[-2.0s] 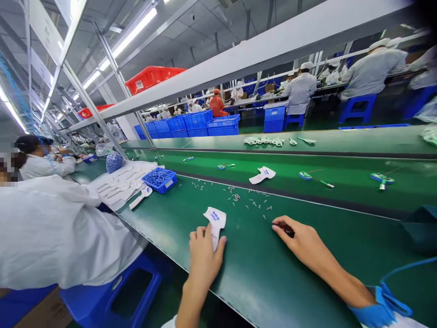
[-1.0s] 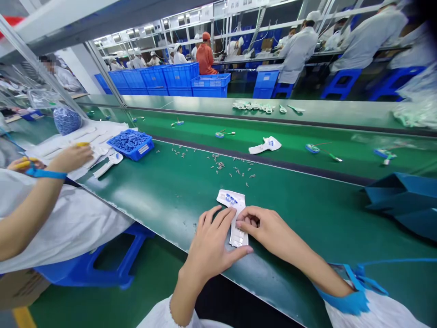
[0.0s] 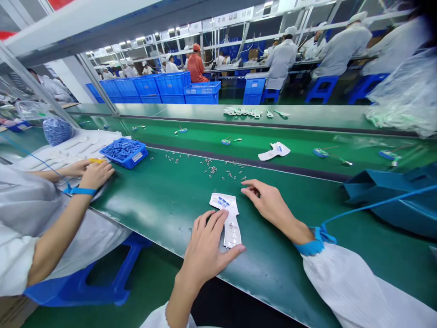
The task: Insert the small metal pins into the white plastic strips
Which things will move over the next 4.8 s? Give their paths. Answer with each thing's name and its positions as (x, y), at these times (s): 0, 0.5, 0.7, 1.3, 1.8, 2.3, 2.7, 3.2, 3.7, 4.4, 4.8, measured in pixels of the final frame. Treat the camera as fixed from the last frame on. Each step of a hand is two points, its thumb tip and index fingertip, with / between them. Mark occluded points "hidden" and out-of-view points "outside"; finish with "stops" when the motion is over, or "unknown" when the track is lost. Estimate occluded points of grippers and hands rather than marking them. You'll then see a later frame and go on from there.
white plastic shell with blue buttons: (229, 217) (229, 212) (229, 212) (229, 216) (228, 216) (227, 216) (224, 208) (247, 154) (338, 149) stops
white plastic shell with blue buttons: (102, 174) (102, 174) (102, 174) (102, 174) (102, 174) (102, 174) (102, 174) (102, 174) (145, 183) (224, 211) (229, 215)
left hand: (242, 247)/(231, 213) (233, 231)/(231, 220) (229, 229)/(225, 216) (245, 243)/(234, 212) (245, 243)/(233, 213) (241, 239)/(231, 211) (238, 238)/(230, 209) (225, 230)/(215, 204) (145, 198)/(140, 192) (230, 237)/(230, 220) (230, 240)/(232, 225)
right hand: (243, 190)/(241, 188) (232, 220)/(233, 227) (232, 221)/(231, 227) (235, 223)/(236, 229) (236, 224)/(238, 231) (234, 219)/(237, 212) (226, 222)/(230, 204) (253, 164)/(257, 155) (273, 167)/(247, 168) (240, 181)/(233, 176) (252, 182)/(244, 180)

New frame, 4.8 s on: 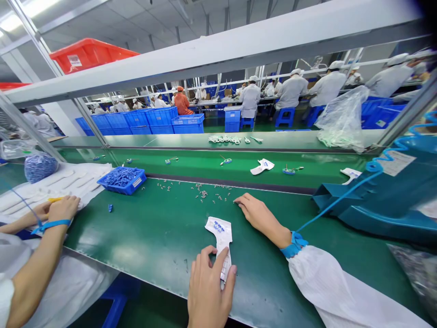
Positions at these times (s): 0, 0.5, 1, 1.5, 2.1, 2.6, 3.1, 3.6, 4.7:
white plastic shell with blue buttons: (222, 239) (224, 239) (226, 240) (226, 241) (228, 249) (224, 240) (224, 241) (224, 242) (221, 238)
left hand: (227, 266)/(227, 249) (233, 270)/(225, 244) (231, 268)/(226, 247) (230, 269)/(225, 247) (222, 233)/(219, 225) (240, 265)/(226, 231) (238, 262)/(226, 231) (238, 262)/(225, 231) (229, 260)/(224, 231)
right hand: (241, 203)/(234, 202) (235, 211)/(228, 205) (232, 207)/(227, 205) (233, 211)/(231, 214) (223, 231)/(223, 234) (229, 246)/(237, 256) (229, 247)/(233, 246) (225, 210)/(220, 208) (232, 250)/(230, 249)

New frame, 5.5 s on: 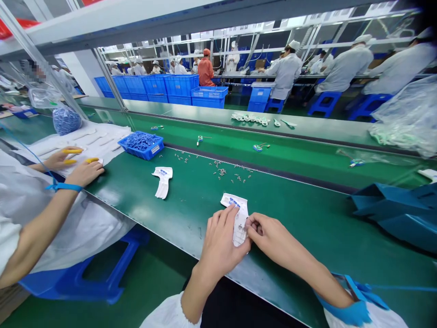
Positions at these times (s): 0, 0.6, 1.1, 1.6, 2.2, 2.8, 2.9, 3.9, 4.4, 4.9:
left hand: (246, 236)/(242, 209) (248, 237)/(242, 209) (248, 238)/(242, 209) (247, 237)/(243, 209) (247, 237)/(242, 210) (244, 236)/(241, 209) (242, 234)/(240, 209) (243, 236)/(240, 210) (249, 237)/(242, 211) (240, 229)/(241, 231)
right hand: (249, 226)/(249, 232) (249, 228)/(249, 233) (249, 229)/(249, 235) (249, 227)/(248, 233) (247, 227)/(250, 224) (246, 220)/(245, 220) (245, 226)/(244, 229) (247, 230)/(247, 236) (248, 227)/(248, 235) (241, 222)/(244, 233)

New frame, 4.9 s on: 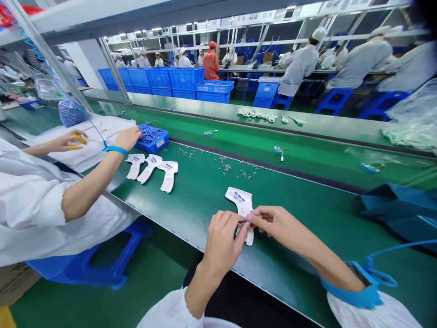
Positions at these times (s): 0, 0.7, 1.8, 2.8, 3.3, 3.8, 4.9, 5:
white plastic shell with blue buttons: (244, 209) (244, 210) (237, 192) (241, 187) (243, 183) (248, 126) (276, 128) (276, 128)
white plastic shell with blue buttons: (169, 174) (169, 174) (169, 174) (169, 174) (169, 174) hidden (232, 202) (237, 205)
left hand: (245, 224)/(247, 225) (257, 239)/(248, 211) (242, 219)/(235, 200) (232, 212)/(237, 200) (231, 210)/(234, 200) (250, 138)/(245, 133) (246, 232)/(248, 226) (249, 235)/(250, 231)
right hand: (247, 217)/(249, 227) (250, 217)/(252, 220) (260, 196)/(249, 202) (257, 217)/(245, 207) (257, 226)/(247, 226) (270, 200)/(261, 204) (266, 199)/(262, 204) (260, 204)/(258, 210)

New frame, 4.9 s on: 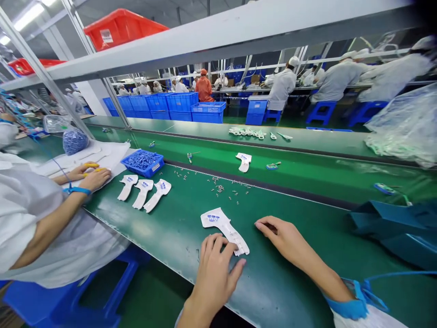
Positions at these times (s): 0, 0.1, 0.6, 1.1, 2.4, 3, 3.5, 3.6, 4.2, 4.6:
white plastic shell with blue buttons: (225, 228) (229, 231) (231, 232) (230, 230) (227, 230) (229, 229) (230, 226) (230, 226) (240, 230) (241, 230)
left hand: (240, 262)/(241, 254) (242, 264)/(244, 260) (244, 266)/(248, 263) (242, 266)/(246, 262) (231, 254)/(229, 239) (228, 251)/(229, 239) (228, 249)/(228, 239) (228, 248)/(228, 238) (243, 263)/(240, 243) (242, 261)/(242, 241)
right hand: (258, 224)/(256, 228) (252, 229)/(251, 236) (240, 237)/(239, 244) (240, 237)/(240, 243) (249, 205)/(243, 199) (241, 208)/(234, 205) (256, 221)/(255, 221) (256, 221)/(256, 221) (255, 226)/(251, 224) (249, 236)/(249, 239)

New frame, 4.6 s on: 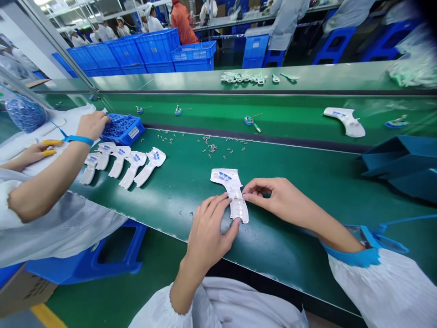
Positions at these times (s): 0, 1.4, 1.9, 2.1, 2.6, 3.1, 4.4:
white plastic shell with blue buttons: (234, 190) (233, 190) (234, 188) (234, 189) (254, 142) (282, 110) (282, 110)
white plastic shell with blue buttons: (151, 165) (151, 165) (151, 165) (151, 165) (151, 165) (177, 180) (245, 202)
left hand: (236, 219)/(235, 201) (239, 221)/(236, 194) (237, 220)/(236, 195) (237, 221)/(236, 195) (190, 196)/(186, 178) (177, 197)/(178, 185) (238, 218)/(245, 217)
right hand: (243, 195)/(243, 198) (240, 199)/(242, 200) (238, 195)/(235, 191) (235, 199)/(231, 196) (262, 147)/(256, 147) (241, 152)/(235, 153) (245, 212)/(238, 199)

